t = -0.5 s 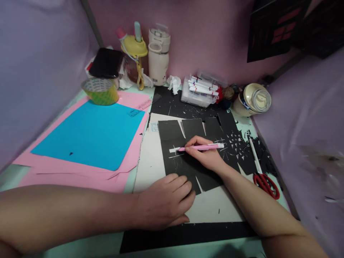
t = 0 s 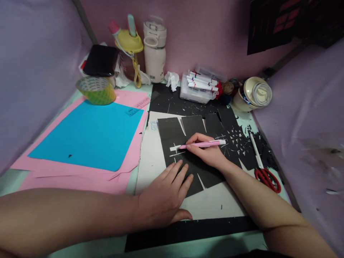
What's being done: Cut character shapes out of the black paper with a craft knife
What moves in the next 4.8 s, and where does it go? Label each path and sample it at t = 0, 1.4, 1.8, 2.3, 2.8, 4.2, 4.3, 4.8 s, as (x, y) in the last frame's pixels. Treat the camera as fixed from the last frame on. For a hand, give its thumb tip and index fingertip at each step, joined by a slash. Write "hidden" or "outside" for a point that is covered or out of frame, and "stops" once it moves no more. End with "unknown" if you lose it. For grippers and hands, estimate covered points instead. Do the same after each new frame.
pink craft knife: (203, 145) (204, 159) (202, 159) (203, 157) (204, 157) (204, 160) stops
left hand: (194, 219)/(192, 176) (194, 217)/(191, 174) (193, 213)/(191, 173) (194, 209)/(191, 171) stops
right hand: (186, 145)/(188, 147) (187, 157)/(186, 158) stops

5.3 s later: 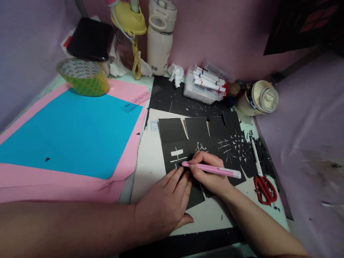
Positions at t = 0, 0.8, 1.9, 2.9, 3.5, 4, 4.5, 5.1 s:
pink craft knife: (210, 169) (208, 172) (208, 171) (212, 168) (207, 171) (210, 169) (222, 171) (207, 173)
right hand: (191, 165)/(192, 169) (190, 169)/(191, 171) (189, 168)/(189, 169) (193, 165)/(195, 168) (190, 168)/(189, 170) (192, 166)/(193, 169) (202, 160)/(201, 165) (188, 164)/(189, 167)

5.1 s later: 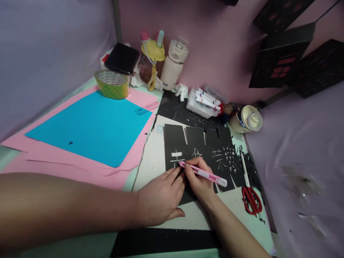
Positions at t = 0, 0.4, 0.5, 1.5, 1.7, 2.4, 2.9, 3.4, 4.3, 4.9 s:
pink craft knife: (202, 173) (200, 173) (200, 173) (199, 178) (199, 179) (199, 181) (199, 181) (198, 181) (208, 164) (203, 166)
right hand: (186, 164)/(186, 167) (185, 165)/(185, 167) (185, 165)/(185, 168) (183, 169)/(183, 170) (183, 169)/(183, 170) (183, 169)/(182, 172) (183, 169)/(181, 172) (183, 169)/(182, 172) (191, 160)/(190, 163) (186, 162)/(188, 165)

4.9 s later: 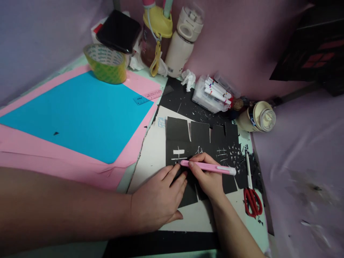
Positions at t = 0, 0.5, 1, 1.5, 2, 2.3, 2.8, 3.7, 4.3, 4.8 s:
right hand: (189, 162)/(191, 164) (188, 161)/(190, 164) (189, 158)/(192, 165) (191, 159)/(193, 165) (188, 160)/(191, 165) (188, 159)/(192, 166) (190, 159)/(195, 166) (189, 160)/(193, 166) (192, 158)/(197, 166) (194, 158)/(198, 168)

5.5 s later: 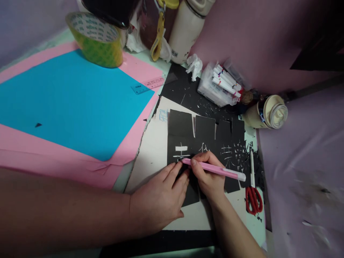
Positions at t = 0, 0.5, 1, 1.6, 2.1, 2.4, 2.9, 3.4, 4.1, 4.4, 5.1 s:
pink craft knife: (213, 168) (217, 168) (217, 165) (216, 172) (212, 182) (213, 180) (214, 175) stops
right hand: (191, 161)/(194, 165) (197, 156)/(202, 167) (196, 155)/(197, 160) (191, 159)/(194, 163) (191, 163)/(191, 166) (192, 161)/(195, 170) (193, 161)/(193, 162) (195, 166)/(189, 166) (192, 165)/(186, 166) stops

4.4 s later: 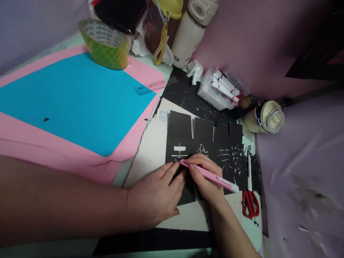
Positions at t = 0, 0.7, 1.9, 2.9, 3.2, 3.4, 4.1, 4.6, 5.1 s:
pink craft knife: (208, 175) (208, 175) (211, 174) (211, 173) (208, 176) (207, 177) (209, 171) (190, 171) (195, 170)
right hand: (190, 164)/(184, 164) (189, 165)/(183, 164) (193, 163)/(187, 164) (193, 162)/(188, 165) (191, 167)/(186, 165) (191, 167)/(185, 165) (194, 162)/(193, 154) (181, 162)/(178, 158) (185, 160)/(185, 156)

